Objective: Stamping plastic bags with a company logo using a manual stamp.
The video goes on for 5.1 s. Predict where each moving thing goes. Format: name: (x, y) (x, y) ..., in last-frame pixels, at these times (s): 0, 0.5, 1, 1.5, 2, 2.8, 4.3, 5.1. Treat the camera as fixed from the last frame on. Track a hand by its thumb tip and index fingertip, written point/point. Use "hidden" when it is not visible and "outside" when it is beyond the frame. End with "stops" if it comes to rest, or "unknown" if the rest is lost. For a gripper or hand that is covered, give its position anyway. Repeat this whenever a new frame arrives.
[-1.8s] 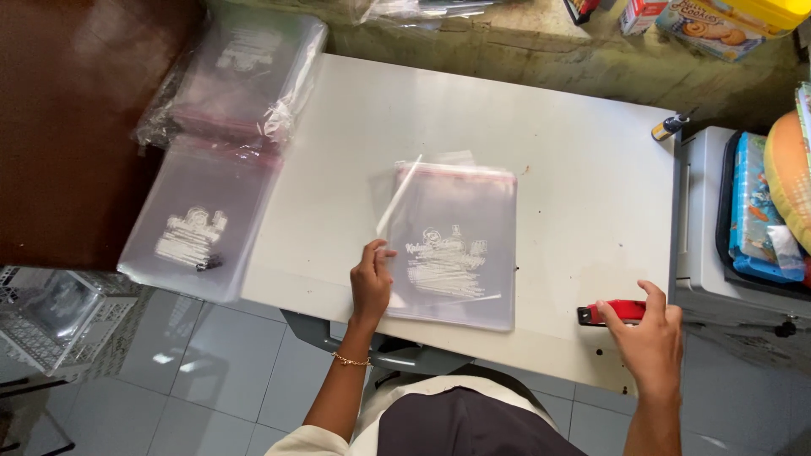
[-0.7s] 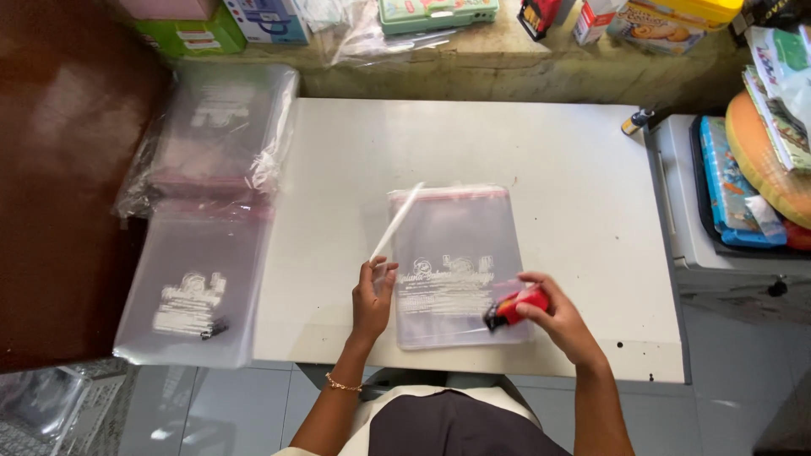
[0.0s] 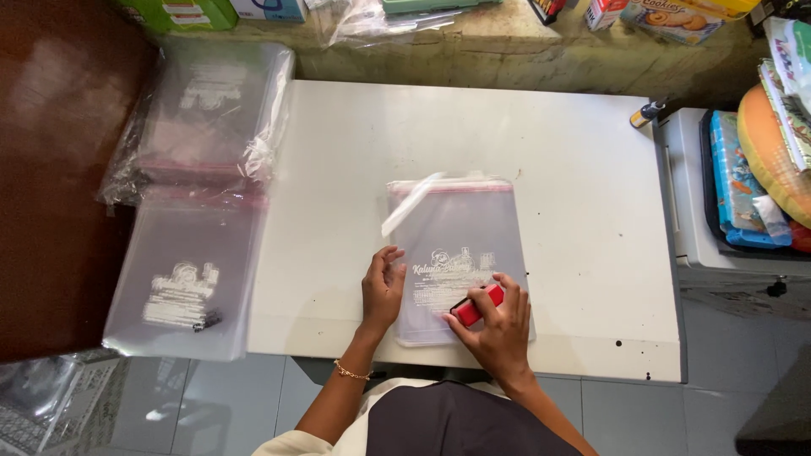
red self-inking stamp: (478, 304) (475, 311) (477, 315) (485, 304) (508, 292) (507, 291) (500, 305) (497, 310)
clear printed plastic bag: (457, 261) (463, 265) (463, 265) (467, 264) (347, 271) (337, 273) (328, 269) (328, 269)
left hand: (404, 268)/(396, 249) (400, 264)/(392, 243) (405, 261)/(396, 243) (398, 273)/(394, 256) (294, 277)/(282, 257) (279, 282)/(262, 267) (434, 228)/(427, 211) (418, 227)/(415, 217)
right hand: (443, 316)/(469, 295) (458, 308)/(467, 305) (458, 311)/(471, 312) (464, 304)/(477, 292) (488, 287)/(503, 283) (486, 290)/(503, 279) (474, 304)/(487, 293) (478, 306)/(490, 305)

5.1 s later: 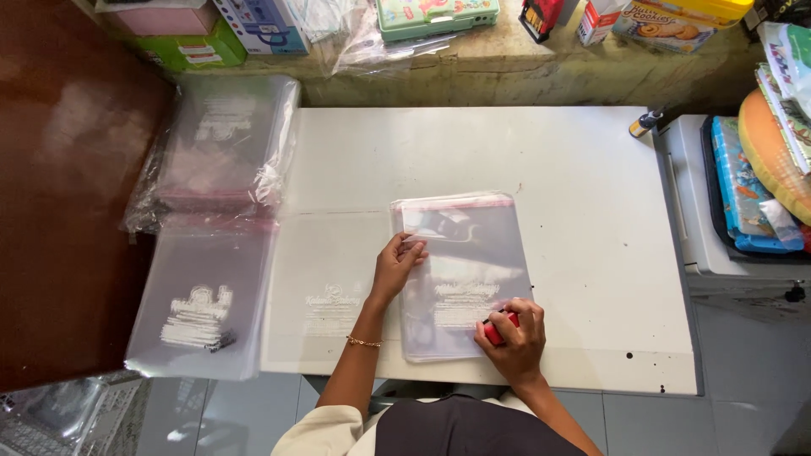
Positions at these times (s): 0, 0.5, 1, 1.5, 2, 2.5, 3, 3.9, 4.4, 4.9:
red self-inking stamp: (499, 327) (505, 321) (531, 317) (525, 319) (526, 320) (543, 320) (519, 324) (502, 326) (506, 329) (512, 329)
clear printed plastic bag: (464, 275) (463, 273) (357, 282) (349, 283) (342, 283) (331, 283) stops
left hand: (419, 246)/(416, 235) (424, 256)/(419, 233) (298, 258)/(281, 231) (290, 264)/(275, 239) (303, 262)/(295, 248) (424, 248)/(409, 226) (434, 250)/(410, 223) (421, 254)/(404, 221) (422, 253)/(408, 227) (433, 256)/(429, 237)
right hand: (480, 324)/(491, 322) (482, 320)/(493, 310) (516, 313)/(527, 307) (509, 317)/(516, 307) (511, 315)/(518, 306) (525, 311)/(536, 309) (493, 320)/(504, 316) (481, 320)/(492, 322) (484, 325)/(494, 323) (488, 326)/(499, 316)

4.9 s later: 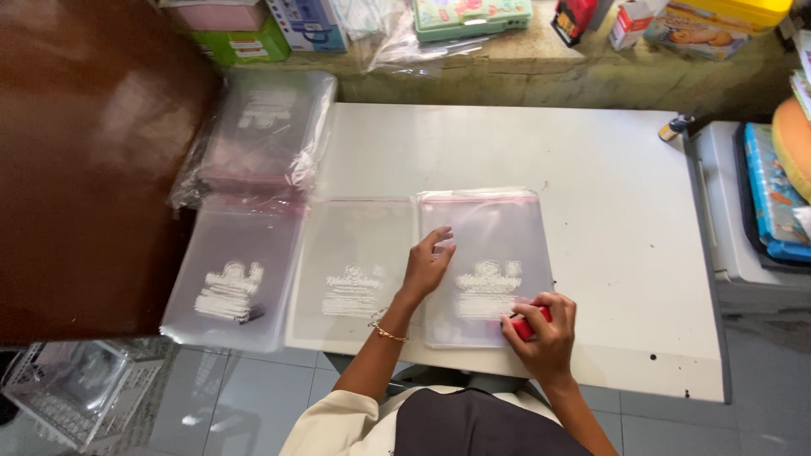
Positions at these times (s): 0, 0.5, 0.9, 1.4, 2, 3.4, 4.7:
red self-inking stamp: (528, 322) (588, 321) (594, 316) (590, 314) (586, 315) (516, 321) (596, 321)
clear printed plastic bag: (485, 269) (448, 253) (353, 262) (349, 263) (339, 268) stops
left hand: (453, 248)/(449, 230) (392, 231)/(394, 213) (311, 244)/(304, 225) (307, 241)/(300, 220) (302, 244)/(285, 219) (449, 240)/(412, 202) (422, 224)/(418, 209)
right hand: (504, 318)/(516, 309) (609, 315)/(606, 311) (630, 310)/(621, 303) (624, 307)/(616, 301) (618, 309)/(611, 301) (496, 317)/(497, 324) (634, 306)/(619, 315)

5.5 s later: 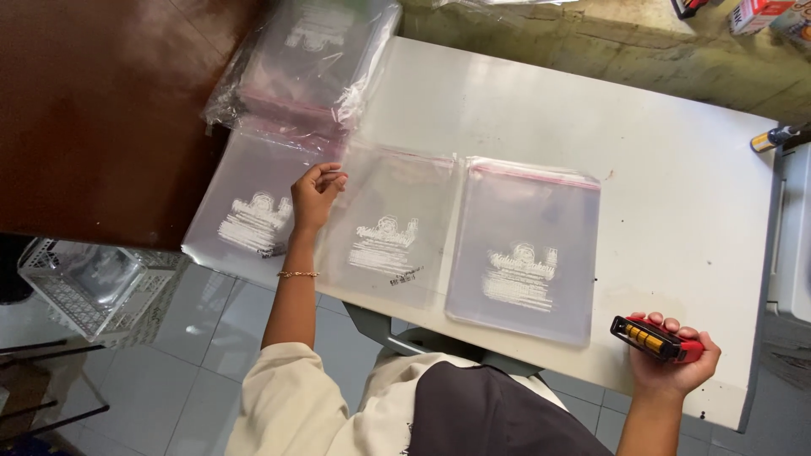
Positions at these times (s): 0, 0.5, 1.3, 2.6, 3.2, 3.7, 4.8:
red self-inking stamp: (656, 341) (656, 338) (556, 315) (557, 315) (562, 328) (657, 343) (713, 355)
clear printed plastic bag: (526, 251) (526, 251) (526, 251) (526, 251) (526, 251) (526, 251) (398, 227)
left hand: (344, 181)/(339, 168) (345, 179)/(341, 166) (339, 178)/(336, 171) (505, 214)/(480, 186) (507, 234)/(483, 196) (493, 231)/(477, 203) (358, 201)/(348, 179)
right hand: (703, 336)/(688, 333) (705, 336)/(688, 329) (543, 298)/(548, 304) (538, 300)/(540, 311) (545, 302)/(545, 314) (697, 325)/(663, 328) (765, 351)/(741, 351)

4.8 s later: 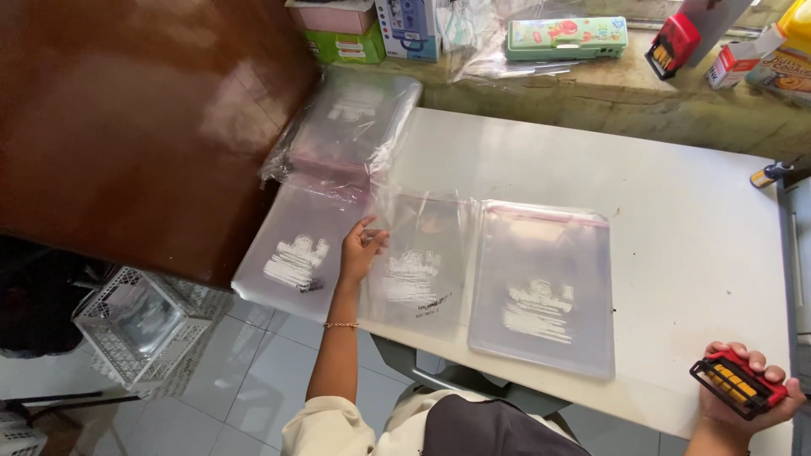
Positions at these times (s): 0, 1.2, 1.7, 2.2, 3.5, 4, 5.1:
red self-inking stamp: (739, 383) (725, 377) (685, 359) (679, 324) stops
left hand: (384, 236)/(377, 217) (374, 233)/(372, 219) (374, 233)/(372, 220) (366, 230)/(370, 221) (376, 240)/(373, 209) (378, 240)/(373, 207) (472, 312)/(467, 281)
right hand: (797, 380)/(771, 380) (785, 381)/(759, 374) (723, 332)/(716, 334) (598, 287)/(613, 278) (447, 319)/(450, 295) (447, 300)/(452, 274) (567, 312)/(605, 302)

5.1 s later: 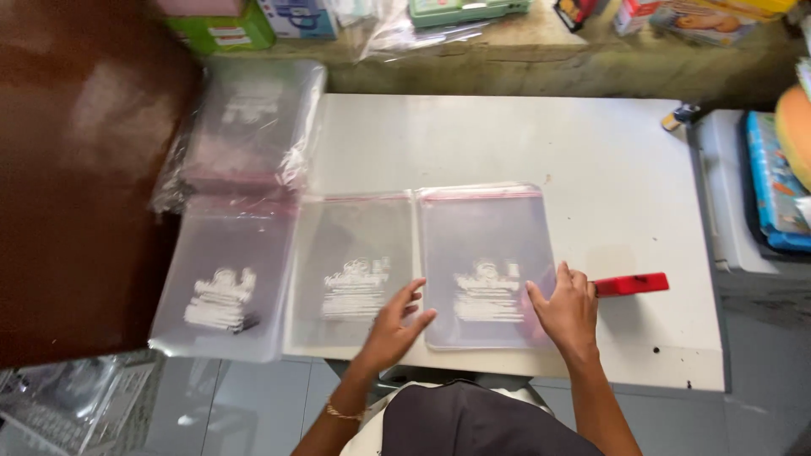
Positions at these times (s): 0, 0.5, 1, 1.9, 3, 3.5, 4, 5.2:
red self-inking stamp: (627, 285) (627, 285) (627, 285) (627, 285) (565, 317) (564, 324) (570, 329) (672, 294)
stack of clear printed bags: (488, 266) (492, 265) (487, 263) (512, 266) stops
left hand: (435, 316)/(424, 282) (463, 302)/(438, 272) (460, 304)/(433, 272) (479, 314)/(465, 281) (478, 257)/(457, 226) (484, 256)/(466, 218) (486, 251)/(472, 229) (491, 253)/(488, 245)
right hand: (528, 287)/(562, 269) (540, 279)/(554, 276) (521, 269)/(539, 270) (602, 278)/(639, 246) (539, 309)/(549, 295) (542, 315)/(547, 314) (546, 318)/(554, 318) (721, 280)/(688, 267)

